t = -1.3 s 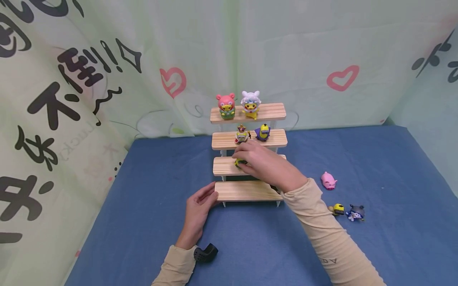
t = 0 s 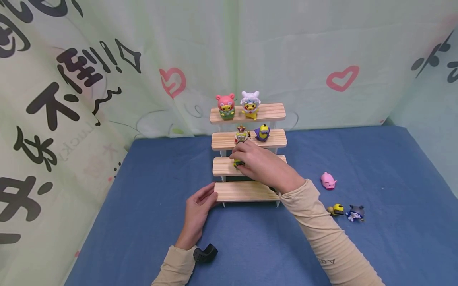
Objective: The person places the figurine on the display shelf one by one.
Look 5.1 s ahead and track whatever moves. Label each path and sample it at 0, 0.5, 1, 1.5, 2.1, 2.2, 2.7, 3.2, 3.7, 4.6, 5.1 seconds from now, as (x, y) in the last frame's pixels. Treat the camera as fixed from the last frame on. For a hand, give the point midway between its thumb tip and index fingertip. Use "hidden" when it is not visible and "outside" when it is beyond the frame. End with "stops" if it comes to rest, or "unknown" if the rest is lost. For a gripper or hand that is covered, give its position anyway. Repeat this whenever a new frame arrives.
right hand: (240, 164) (243, 163) (248, 163) (258, 164) (272, 167) (274, 167) (287, 171) (297, 171) (306, 173) (317, 175) (322, 175)

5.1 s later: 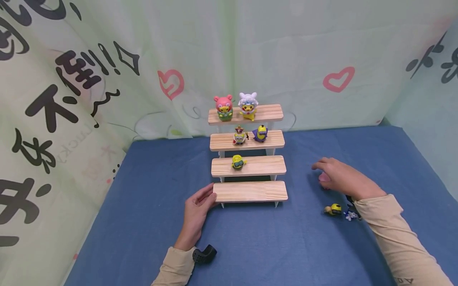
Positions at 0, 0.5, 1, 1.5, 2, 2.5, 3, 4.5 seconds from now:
pink pig figurine: (325, 180) (325, 180) (325, 181) (324, 180) (321, 176) (315, 171) (308, 167) (277, 160)
right hand: (319, 175) (322, 177) (323, 179) (322, 179) (318, 175) (312, 173) (306, 170) (276, 164)

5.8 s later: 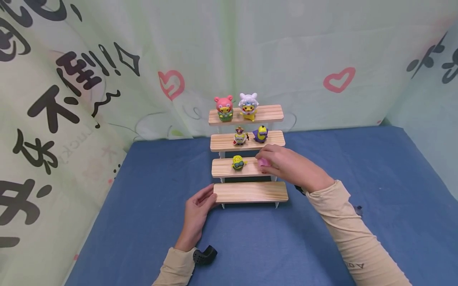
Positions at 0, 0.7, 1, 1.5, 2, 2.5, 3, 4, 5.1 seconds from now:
right hand: (264, 167) (262, 166) (264, 166) (270, 165) (280, 167) (288, 174) (297, 181) (312, 191) (327, 206)

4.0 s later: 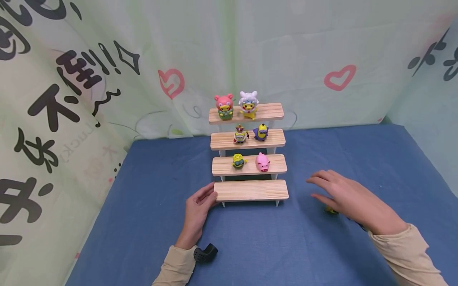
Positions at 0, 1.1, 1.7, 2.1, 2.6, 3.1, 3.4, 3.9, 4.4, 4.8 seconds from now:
yellow and black minion figurine: (333, 210) (333, 210) (335, 208) (335, 207) (331, 205) (324, 200) (319, 199) (310, 196) (301, 192) (292, 189)
right hand: (313, 190) (327, 205) (329, 209) (330, 211) (326, 207) (319, 203) (316, 201) (307, 197) (298, 194) (291, 192)

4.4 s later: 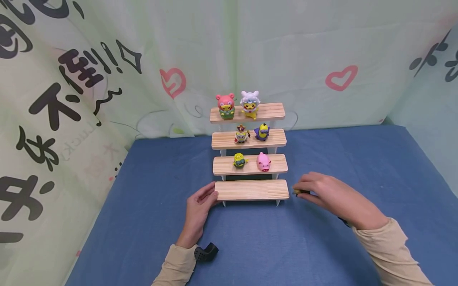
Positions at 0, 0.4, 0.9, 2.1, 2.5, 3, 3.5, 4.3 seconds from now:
yellow and black minion figurine: (302, 191) (293, 189) (282, 187) (256, 185) (249, 187) (244, 187) stops
right hand: (299, 194) (292, 191) (281, 188) (258, 187) (251, 189) (246, 190) (243, 189) (242, 189)

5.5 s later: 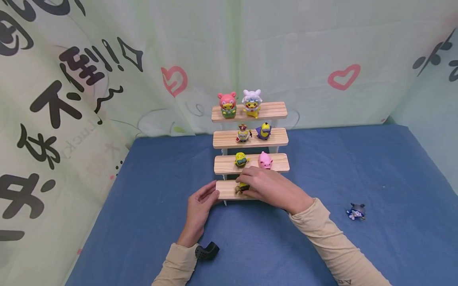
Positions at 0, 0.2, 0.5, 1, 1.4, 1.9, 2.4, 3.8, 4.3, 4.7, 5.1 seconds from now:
right hand: (246, 189) (248, 188) (251, 186) (261, 186) (271, 186) (283, 187) (294, 192) (326, 198) (336, 201) (342, 205) (346, 209)

